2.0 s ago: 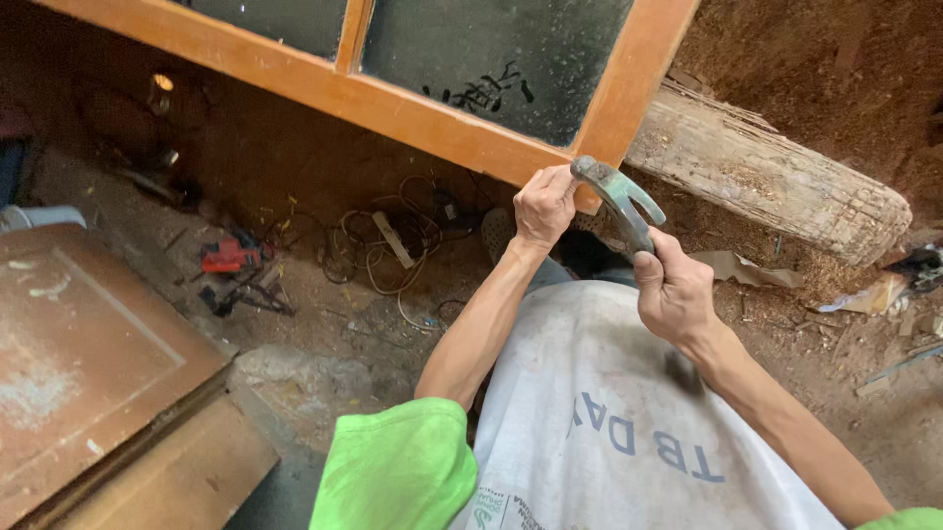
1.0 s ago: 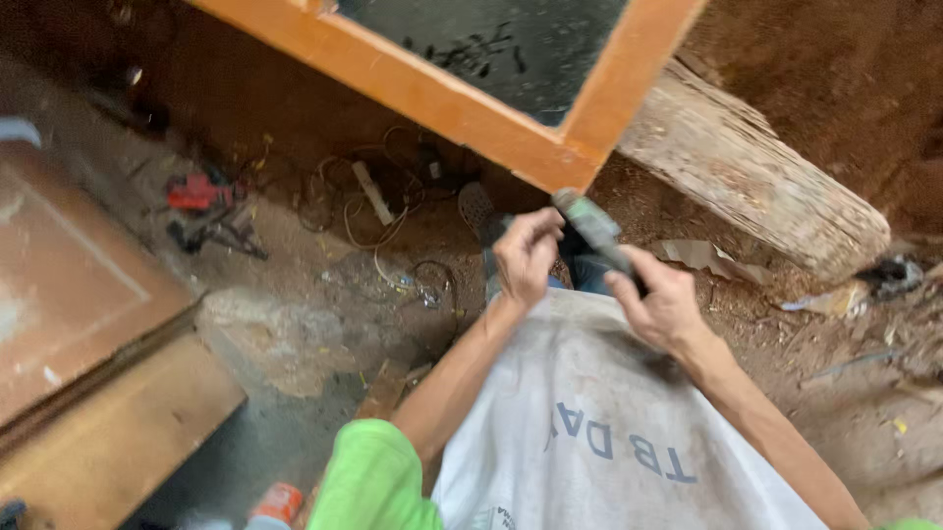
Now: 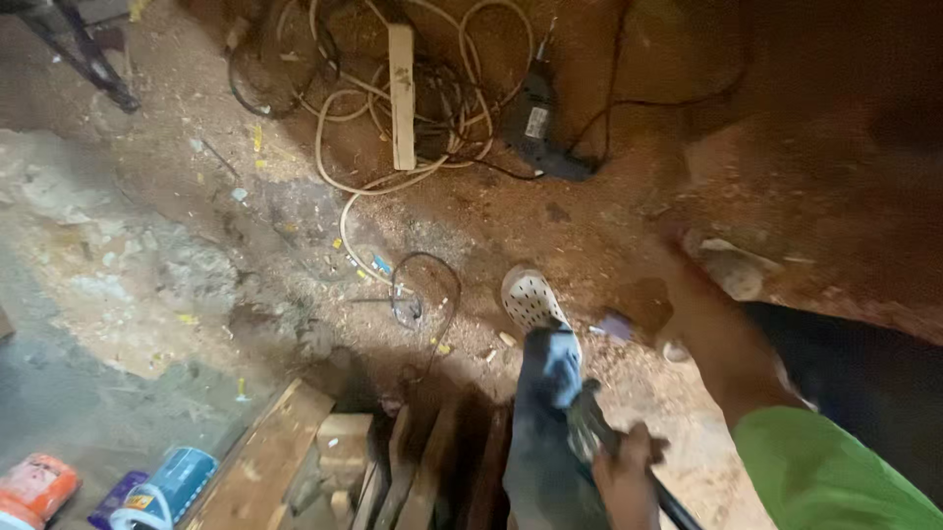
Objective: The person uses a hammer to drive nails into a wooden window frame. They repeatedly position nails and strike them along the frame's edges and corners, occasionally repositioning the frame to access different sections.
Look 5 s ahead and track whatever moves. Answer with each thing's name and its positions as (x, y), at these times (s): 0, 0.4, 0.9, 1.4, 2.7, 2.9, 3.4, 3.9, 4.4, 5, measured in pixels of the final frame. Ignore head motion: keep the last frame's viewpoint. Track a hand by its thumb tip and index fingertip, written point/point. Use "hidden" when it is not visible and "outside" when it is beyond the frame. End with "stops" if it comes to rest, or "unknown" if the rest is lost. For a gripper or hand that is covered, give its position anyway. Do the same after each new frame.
claw hammer: (626, 468) (624, 416) outside outside outside outside outside outside outside outside
left hand: (635, 420)/(637, 436) (644, 383)/(634, 381) outside/(718, 518) outside outside outside outside outside outside outside
right hand: (635, 209)/(639, 206) (654, 226)/(648, 221) outside outside outside outside outside outside outside outside

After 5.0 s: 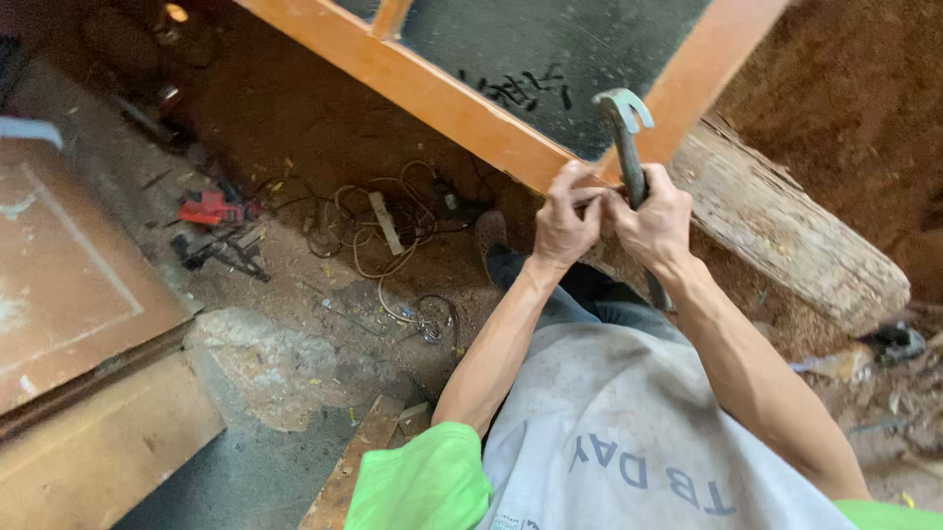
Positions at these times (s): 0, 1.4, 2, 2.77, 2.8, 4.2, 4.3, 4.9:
claw hammer: (634, 180) (712, 285) (731, 295) (710, 290) (710, 289) (716, 280) (704, 265) (693, 219)
left hand: (600, 197)/(576, 171) (574, 278)/(568, 254) (647, 208)/(649, 196) (648, 216)/(653, 204) (648, 216)/(653, 204) (634, 203)/(643, 197) (634, 201)/(641, 196) (647, 214)/(648, 205)
right hand: (606, 192)/(627, 182) (687, 285)/(710, 271) (704, 294)/(729, 279) (703, 296)/(715, 269) (703, 295)/(714, 268) (700, 283)/(716, 262) (691, 285)/(706, 262) (658, 221)/(683, 218)

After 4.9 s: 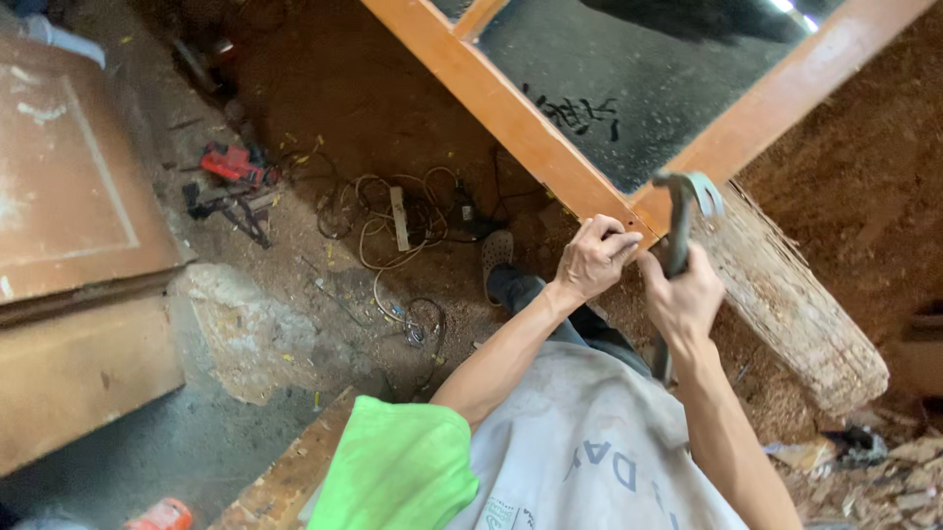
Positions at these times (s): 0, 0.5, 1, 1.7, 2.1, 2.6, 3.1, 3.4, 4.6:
claw hammer: (676, 258) (674, 236) (689, 243) (610, 302) (530, 207) (469, 169) (315, 1) outside outside
metal nail: (637, 244) hidden hidden hidden hidden hidden (231, 65) outside hidden
left hand: (635, 247)/(638, 239) (592, 243)/(607, 238) (643, 222)/(656, 225) (528, 270)/(526, 276) (437, 246)/(443, 236) (325, 243)/(331, 237) (237, 68)/(248, 72) outside outside
right hand: (645, 255)/(668, 256) (661, 232)/(679, 227) (666, 242)/(688, 234) (597, 309)/(610, 289) (519, 210)/(533, 196) (463, 172)/(474, 162) (308, 3)/outside outside outside

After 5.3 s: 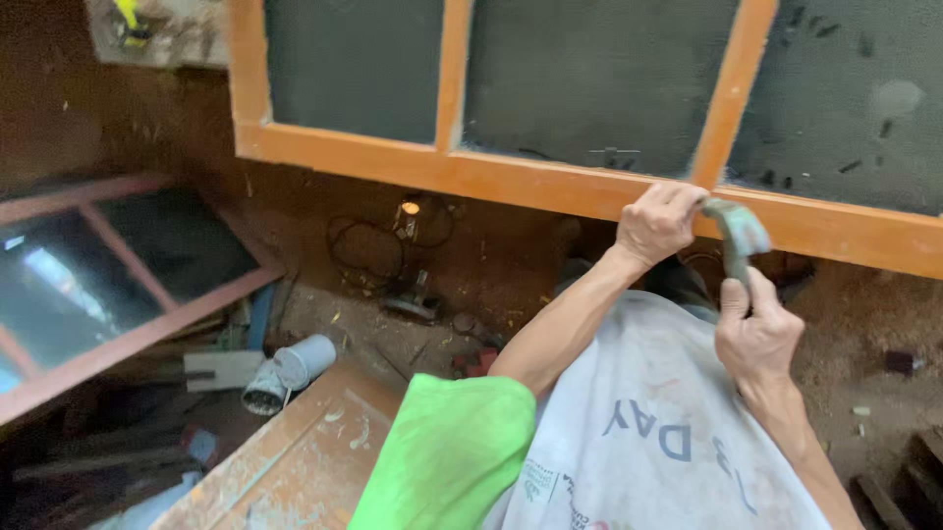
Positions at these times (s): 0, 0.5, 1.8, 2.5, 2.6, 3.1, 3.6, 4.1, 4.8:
claw hammer: (737, 277) (733, 277) (752, 307) (751, 235) (737, 228) (712, 221) (753, 226) (773, 271) (730, 265)
left hand: (694, 204)/(700, 195) (681, 211)/(693, 206) (706, 228)/(712, 220) (715, 230)/(718, 222) (708, 227)/(714, 219) (653, 227)/(674, 223) (670, 199)/(686, 197) (670, 199)/(678, 200) (568, 252)/(550, 243)
right hand: (734, 285)/(741, 273) (736, 295)/(741, 284) (744, 305)/(755, 288) (721, 234)/(748, 221) (715, 224)/(739, 215) (707, 223)/(716, 216) (729, 234)/(751, 217) (768, 276)/(774, 255) (722, 271)/(721, 253)

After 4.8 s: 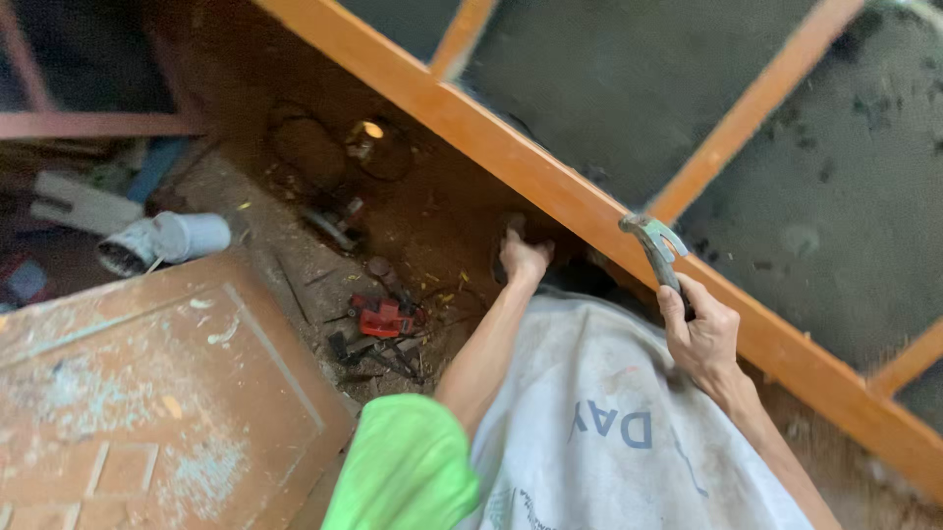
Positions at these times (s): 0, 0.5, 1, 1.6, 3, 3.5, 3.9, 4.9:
claw hammer: (672, 287) (497, 197) (259, 6) outside outside outside outside outside
metal nail: hidden hidden (206, 5) outside hidden hidden hidden (229, 5)
left hand: (535, 229)/(524, 215) (425, 277)/(428, 269) (212, 14)/(222, 18) outside outside (224, 1)/outside outside (232, 13)/outside
right hand: (663, 288)/(670, 274) (487, 206)/(496, 190) (262, 19)/outside outside outside (211, 12)/outside outside outside

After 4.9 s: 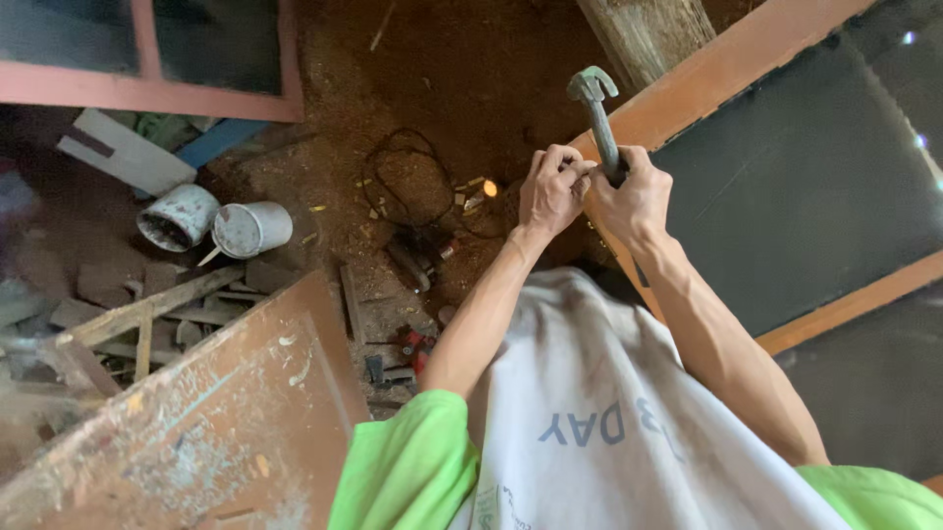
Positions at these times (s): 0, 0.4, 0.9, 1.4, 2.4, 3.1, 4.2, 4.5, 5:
claw hammer: (610, 156) (633, 228) (632, 244) (633, 232) (615, 158) (661, 229) (641, 228) (635, 237) (629, 229)
metal nail: (589, 169) (592, 169) (590, 175) (590, 175) hidden hidden (547, 190) (556, 185) (551, 146)
left hand: (586, 177)/(592, 165) (596, 173)/(591, 167) (593, 175)/(592, 168) (594, 174)/(591, 168) (588, 170)/(601, 170) (532, 190)/(527, 181) (536, 184)/(533, 175) (554, 190)/(547, 184) (553, 148)/(549, 141)
right hand: (598, 164)/(617, 149) (627, 235)/(638, 217) (625, 253)/(633, 232) (623, 233)/(640, 209) (604, 169)/(623, 155) (656, 235)/(666, 221) (629, 235)/(637, 225) (626, 244)/(635, 231) (619, 236)/(633, 211)

